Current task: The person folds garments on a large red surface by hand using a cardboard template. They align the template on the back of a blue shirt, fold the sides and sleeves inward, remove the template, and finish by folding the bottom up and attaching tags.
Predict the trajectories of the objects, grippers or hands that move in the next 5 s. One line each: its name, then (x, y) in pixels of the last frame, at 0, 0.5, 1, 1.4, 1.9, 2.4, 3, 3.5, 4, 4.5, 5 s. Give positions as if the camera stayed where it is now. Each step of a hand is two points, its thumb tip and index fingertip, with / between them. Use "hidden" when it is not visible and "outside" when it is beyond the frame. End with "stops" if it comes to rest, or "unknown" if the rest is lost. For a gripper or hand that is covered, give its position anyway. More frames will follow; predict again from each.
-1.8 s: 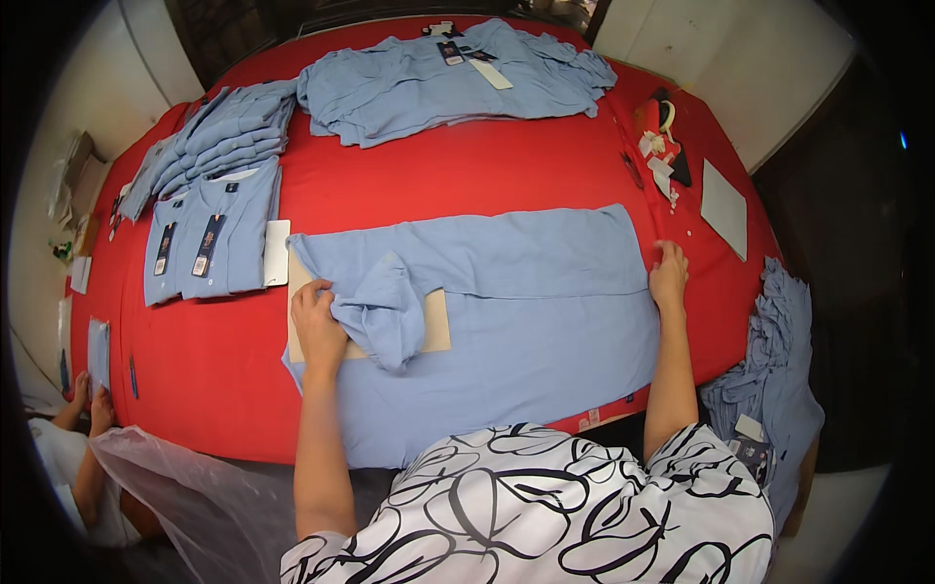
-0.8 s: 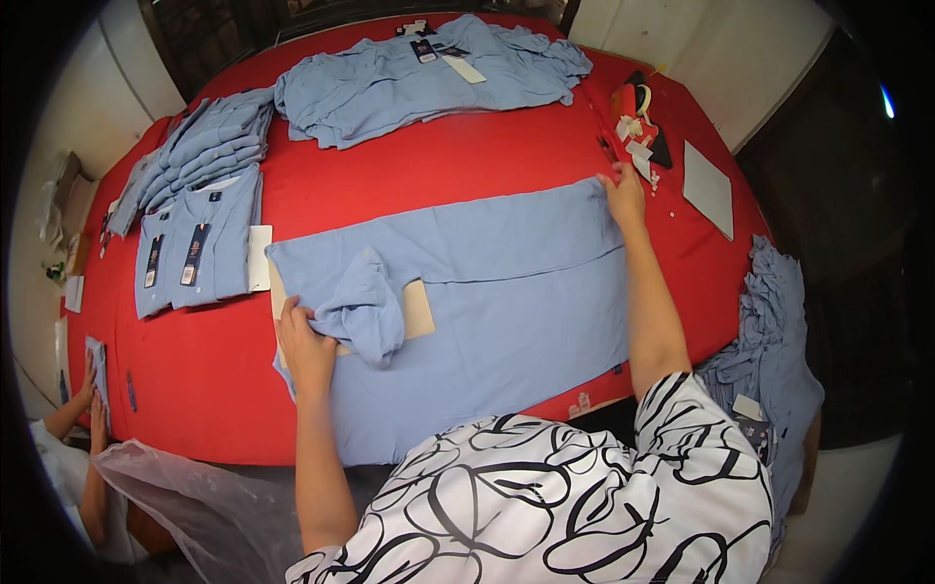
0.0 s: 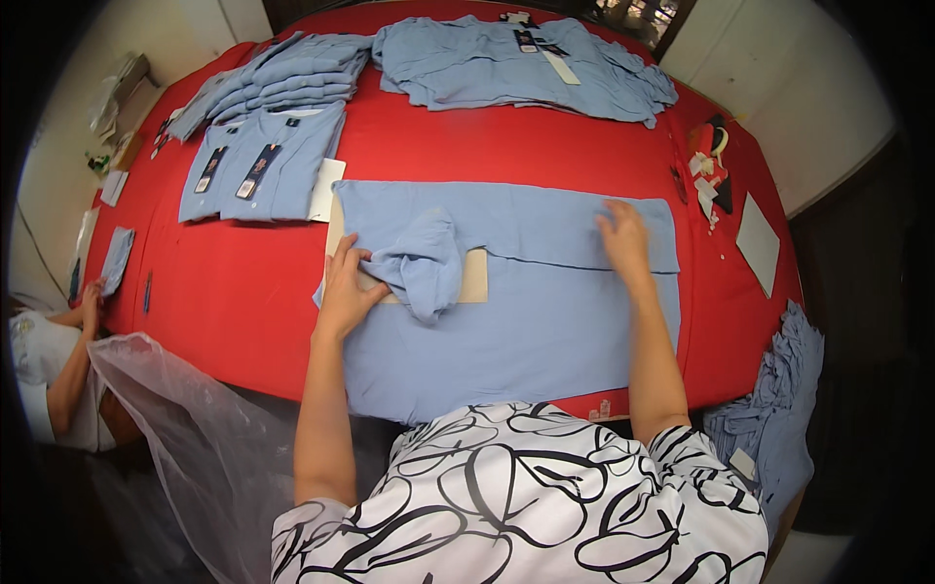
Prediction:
light blue shirt with hang tag: (497, 292) (491, 303) (492, 308) (500, 299) (502, 279) (516, 251) (513, 238) (512, 247) (477, 236) (458, 237) (489, 238)
left hand: (385, 285)/(367, 256) (388, 284)/(378, 262) (380, 282)/(374, 263) (392, 281)/(370, 250) (340, 231)/(355, 258) (373, 249)/(354, 237) (347, 221)/(337, 218) (354, 220)/(349, 209) (353, 233)/(352, 218) (357, 222)/(359, 215) (361, 223)/(369, 209)
right hand: (597, 219)/(603, 205) (463, 393)/(432, 384) (488, 375)/(494, 347) (552, 243)/(554, 204) (396, 282)/(394, 274) (631, 359)/(637, 350) (660, 218)/(662, 215) (640, 266)/(663, 250) (469, 119)/(483, 100) (546, 211)/(530, 199) (517, 266)/(515, 245)

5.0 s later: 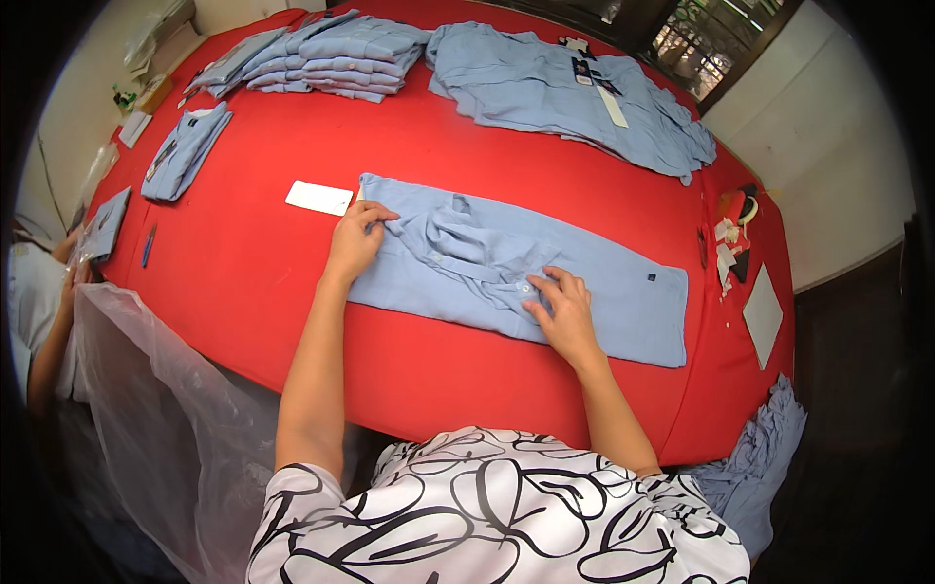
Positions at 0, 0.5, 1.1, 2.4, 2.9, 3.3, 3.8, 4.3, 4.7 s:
light blue shirt with hang tag: (511, 270) (518, 277) (484, 266) (439, 252) (503, 270) (506, 273) (519, 270) (524, 277) (517, 274)
cardboard template: (359, 196) (359, 196) (359, 196) (365, 229) (469, 329) (476, 330) (500, 333) (535, 351) (530, 353)
left hand: (383, 228)/(395, 215) (522, 305)/(529, 262) (493, 270)/(508, 247) (369, 256)/(358, 258) (443, 257)/(425, 252) (451, 271)/(445, 273) (469, 293)/(451, 290) (466, 256)/(459, 278) (464, 180)/(450, 198)
right hand: (533, 303)/(536, 282) (659, 331)/(685, 330) (507, 322)/(523, 285) (499, 277)/(501, 237) (558, 218)/(556, 205) (540, 214)/(548, 201) (475, 239)/(483, 208) (588, 312)/(594, 314) (579, 324)/(585, 327)

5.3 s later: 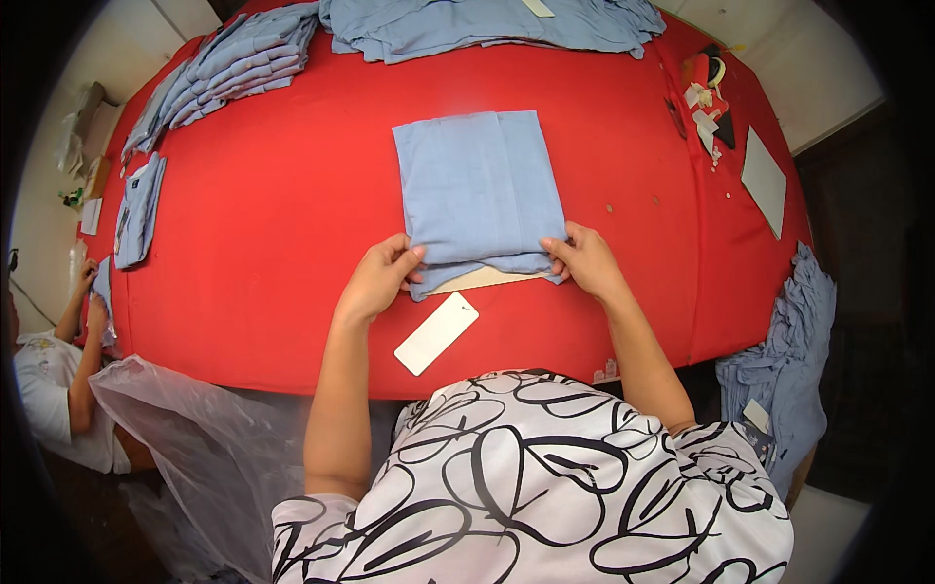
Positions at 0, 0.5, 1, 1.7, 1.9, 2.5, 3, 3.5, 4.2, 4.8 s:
cardboard template: (485, 279) (495, 280) (495, 280) (495, 280) (495, 280) (495, 280) (495, 280) (495, 280) (495, 280) (449, 291)
left hand: (425, 249)/(423, 263) (432, 260)/(431, 271) (441, 278)/(423, 269) (504, 284)/(504, 238) (478, 317)/(478, 286) (380, 464)/(386, 472) (386, 459)/(393, 467) (387, 459)/(394, 468) (386, 257)/(368, 268) (447, 295)/(422, 283)
right hand: (544, 239)/(554, 250) (541, 244)/(560, 261) (540, 256)/(560, 245) (432, 167)/(442, 128) (435, 162)/(448, 122) (442, 159)/(455, 124) (445, 159)/(457, 126) (444, 160)/(457, 127) (500, 250)/(505, 207) (556, 270)/(575, 246)

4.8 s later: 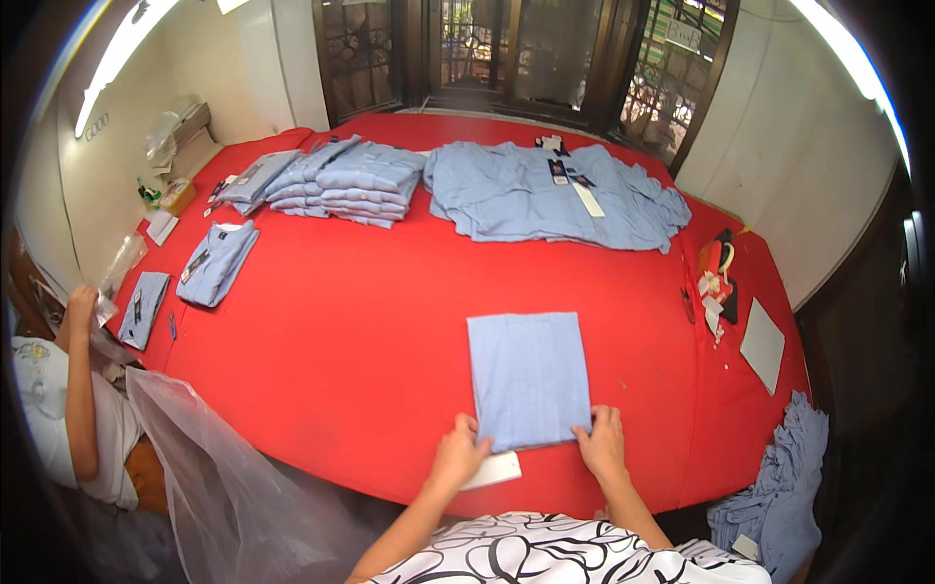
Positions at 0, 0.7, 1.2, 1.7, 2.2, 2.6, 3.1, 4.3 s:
light blue shirt with hang tag: (529, 380) (518, 376) (329, 318) (322, 298) (318, 284) (310, 279) stops
cardboard template: (512, 432) (478, 434) (314, 255) (319, 239) stops
light blue shirt with hang tag: (552, 197) (552, 197) (552, 197) (552, 197) (552, 197) (559, 203) (554, 230) (566, 366)
left hand: (489, 439)/(471, 426) (450, 397)/(455, 385) (286, 255)/(285, 263) (291, 245)/(283, 242) (299, 270)/(284, 266) (315, 282)/(298, 263) (475, 354)/(468, 329) (393, 425)/(391, 423)
right hand: (576, 431)/(594, 414) (557, 439)/(576, 419) (380, 271)/(379, 273) (356, 252)/(363, 245) (440, 216)/(443, 215) (505, 232)/(511, 237) (511, 327)/(527, 323) (624, 396)/(622, 391)

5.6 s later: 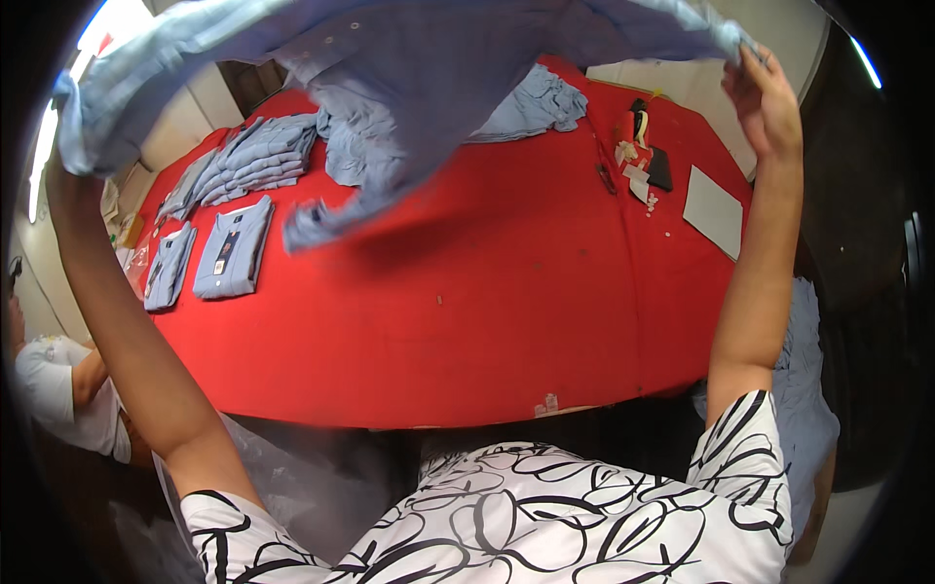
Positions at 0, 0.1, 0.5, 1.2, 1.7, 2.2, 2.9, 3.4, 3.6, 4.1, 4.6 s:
light blue shirt with hang tag: (424, 66) (406, 82) (462, 265) (468, 297) (465, 286) (466, 278) (464, 302) (465, 309) (464, 308) (460, 302) (458, 303)
left hand: (99, 104)/(109, 87) (84, 167)/(103, 147) (296, 419)/(292, 391) (377, 366)/(363, 341) (377, 252)/(366, 235) (405, 173)/(406, 158) (416, 274)/(422, 258) (422, 267)/(424, 251) stops
right hand: (746, 56)/(738, 45) (728, 119)/(721, 107) (639, 312)/(637, 315) (603, 336)/(614, 314) (565, 207)/(564, 200) (514, 161)/(508, 151) (516, 263)/(511, 253) (514, 242)/(516, 246) (488, 251)/(491, 248) (470, 242)/(472, 247) (455, 251)/(458, 252)

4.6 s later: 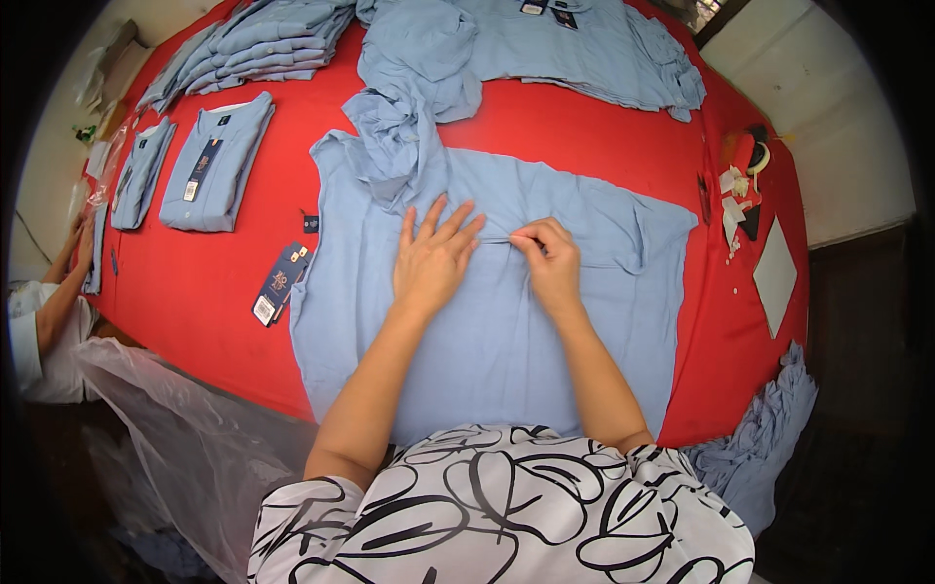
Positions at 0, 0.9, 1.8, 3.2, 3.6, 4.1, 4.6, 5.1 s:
light blue shirt with hang tag: (494, 285) (510, 293) (510, 293) (500, 293) (502, 297) (512, 253) (493, 253) (484, 270)
small dark thread snips: (704, 199) (704, 199) (710, 185) (518, 265) (643, 212) (710, 165) (705, 188) (705, 188)
left hand: (474, 241)/(482, 218) (517, 257)/(516, 250) (504, 244)/(499, 246) (508, 246)/(502, 248) (418, 176)/(417, 163) (393, 56)/(369, 32) (322, 137)/(305, 133) (307, 218)/(296, 197)
right hand: (518, 236)/(521, 238) (689, 436)/(692, 447) (710, 183)/(705, 178) (516, 272)/(527, 267) (629, 231)/(626, 204) (706, 165)/(712, 155) (656, 178)/(669, 164) (667, 269)/(683, 254)

